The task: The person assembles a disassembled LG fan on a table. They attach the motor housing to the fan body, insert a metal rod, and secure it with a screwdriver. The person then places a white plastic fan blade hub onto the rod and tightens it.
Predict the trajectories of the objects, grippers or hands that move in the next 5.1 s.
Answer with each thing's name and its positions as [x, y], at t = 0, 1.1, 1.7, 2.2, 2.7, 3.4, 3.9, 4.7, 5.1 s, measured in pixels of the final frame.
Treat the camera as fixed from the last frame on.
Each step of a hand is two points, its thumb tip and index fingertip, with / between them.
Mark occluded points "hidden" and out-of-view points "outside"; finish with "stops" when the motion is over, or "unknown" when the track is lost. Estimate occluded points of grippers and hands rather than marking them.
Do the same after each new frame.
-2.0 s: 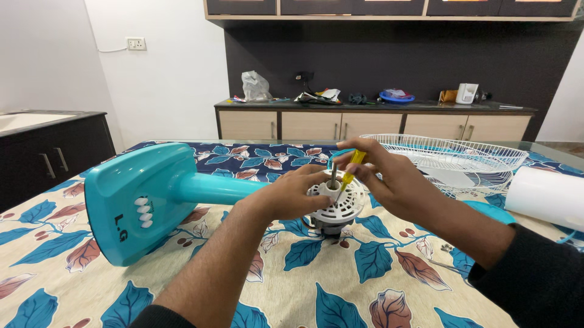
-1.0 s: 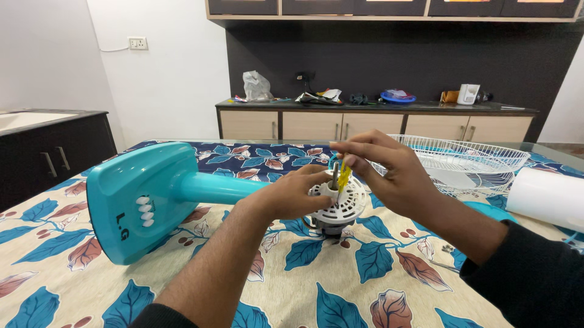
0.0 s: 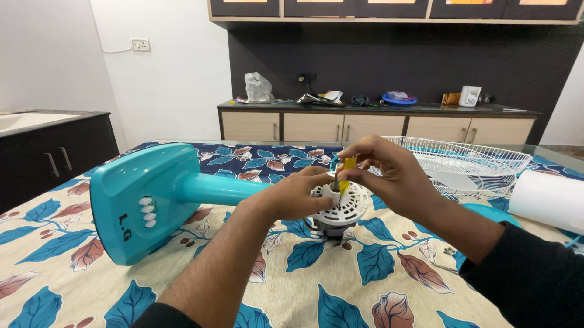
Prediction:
yellow-handled screwdriver: [346, 177] [353, 179] [347, 181] [365, 178] [388, 146] [473, 231] [466, 238] [455, 243] [456, 246]
fan motor with white perforated housing: [339, 203] [339, 203] [337, 202] [339, 202] [340, 201] [338, 202] [342, 236] stops
left hand: [333, 204]/[335, 179] [332, 205]/[335, 180] [330, 204]/[334, 180] [330, 205]/[336, 181] [345, 199]/[338, 182] [350, 235]/[333, 183] [331, 267]/[346, 211] [336, 255]/[348, 202] [341, 260]/[348, 202]
right hand: [346, 178]/[341, 158] [352, 180]/[340, 143] [346, 179]/[331, 148] [344, 174]/[365, 171] [383, 135]/[383, 136] [453, 250]/[453, 241] [449, 257]/[446, 247] [452, 251]/[456, 257] [452, 252]/[456, 258]

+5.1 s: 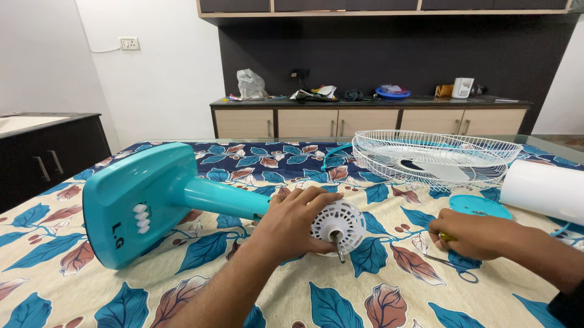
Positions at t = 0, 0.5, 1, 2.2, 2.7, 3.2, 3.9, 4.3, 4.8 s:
yellow-handled screwdriver: [446, 236] [426, 206] [372, 211] [355, 208] hidden hidden [388, 181] [383, 182] [352, 180]
fan motor with white perforated housing: [337, 228] [334, 218] [327, 196] stops
left hand: [333, 255]/[338, 197] [329, 242]/[335, 183] [331, 212]/[324, 166] [341, 216]/[326, 163] [340, 216]/[324, 167] [339, 216]/[322, 166] [336, 216]/[327, 164] [335, 216]/[322, 167] [336, 218]/[324, 169]
right hand: [442, 242]/[446, 248] [399, 212]/[394, 211] [356, 216]/[337, 211] [344, 210]/[332, 195] [346, 210]/[331, 193] [346, 208]/[330, 189] [363, 178]/[353, 171] [356, 185]/[354, 182] [335, 186]/[330, 180]

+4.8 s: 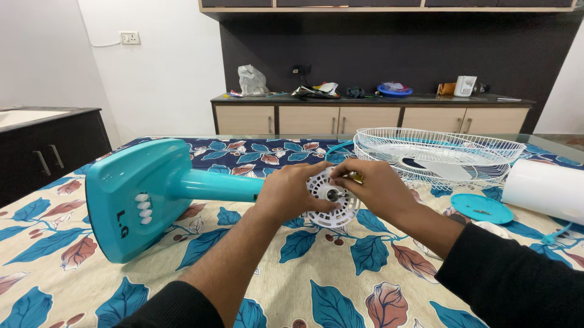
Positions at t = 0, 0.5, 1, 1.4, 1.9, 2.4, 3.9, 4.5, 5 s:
yellow-handled screwdriver: [355, 177] [356, 178] [357, 176] [352, 175] [350, 178] [352, 182] [367, 191] [366, 191] [362, 191]
left hand: [338, 215]/[326, 165] [338, 214]/[326, 164] [337, 214]/[325, 165] [337, 215]/[325, 166] [337, 215]/[326, 165] [337, 212]/[325, 162] [319, 193]/[322, 154] [325, 169]/[327, 162] [330, 179]/[322, 163]
right hand: [337, 183]/[333, 176] [335, 187]/[334, 179] [336, 187]/[334, 180] [334, 189]/[333, 182] [336, 190]/[335, 185] [337, 190]/[332, 184] [341, 198]/[339, 188] stops

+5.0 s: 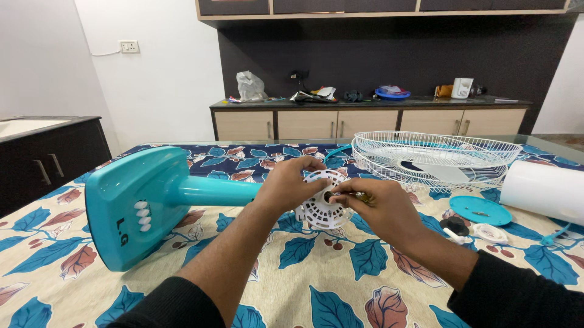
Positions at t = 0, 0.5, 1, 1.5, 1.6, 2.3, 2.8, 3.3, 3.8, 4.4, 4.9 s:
left hand: [329, 184]/[321, 169] [327, 183]/[323, 175] [324, 186]/[324, 180] [325, 185]/[322, 181] [325, 184]/[321, 182] [326, 181]/[320, 179] [329, 183]/[323, 178] [325, 181]/[324, 180] [327, 187]/[324, 183] [330, 186]/[325, 180] [328, 188]/[326, 179]

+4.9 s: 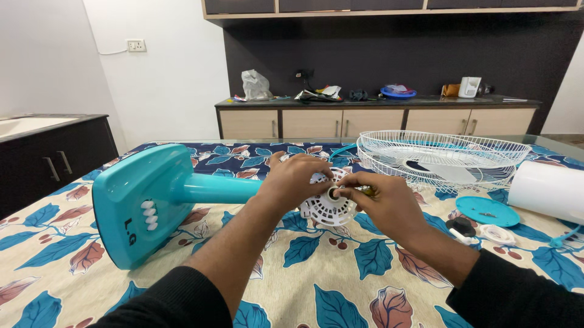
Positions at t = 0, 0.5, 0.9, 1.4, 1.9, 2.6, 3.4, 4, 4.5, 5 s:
left hand: [330, 187]/[328, 178] [327, 188]/[328, 179] [330, 188]/[327, 172] [332, 188]/[328, 172] [327, 186]/[333, 165] [325, 182]/[331, 169] stops

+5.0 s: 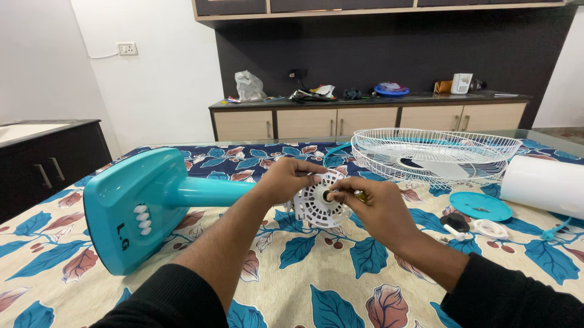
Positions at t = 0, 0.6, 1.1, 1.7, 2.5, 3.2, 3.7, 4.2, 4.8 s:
yellow-handled screwdriver: [360, 195] [360, 193] [360, 193] [361, 193] [359, 191] [360, 191] [363, 190] [363, 187] [391, 158]
left hand: [320, 181]/[325, 170] [319, 178]/[326, 170] [326, 187]/[325, 171] [325, 182]/[324, 171] [323, 179]/[323, 173] [323, 182]/[323, 174] [318, 209]/[314, 177] [333, 205]/[326, 190] [331, 205]/[324, 190]
right hand: [336, 198]/[333, 189] [335, 196]/[331, 188] [335, 197]/[332, 189] [335, 197]/[333, 190] [336, 195]/[333, 186] [336, 196]/[331, 189] [337, 196]/[335, 188] [331, 193]/[328, 175] [410, 139]/[383, 151]

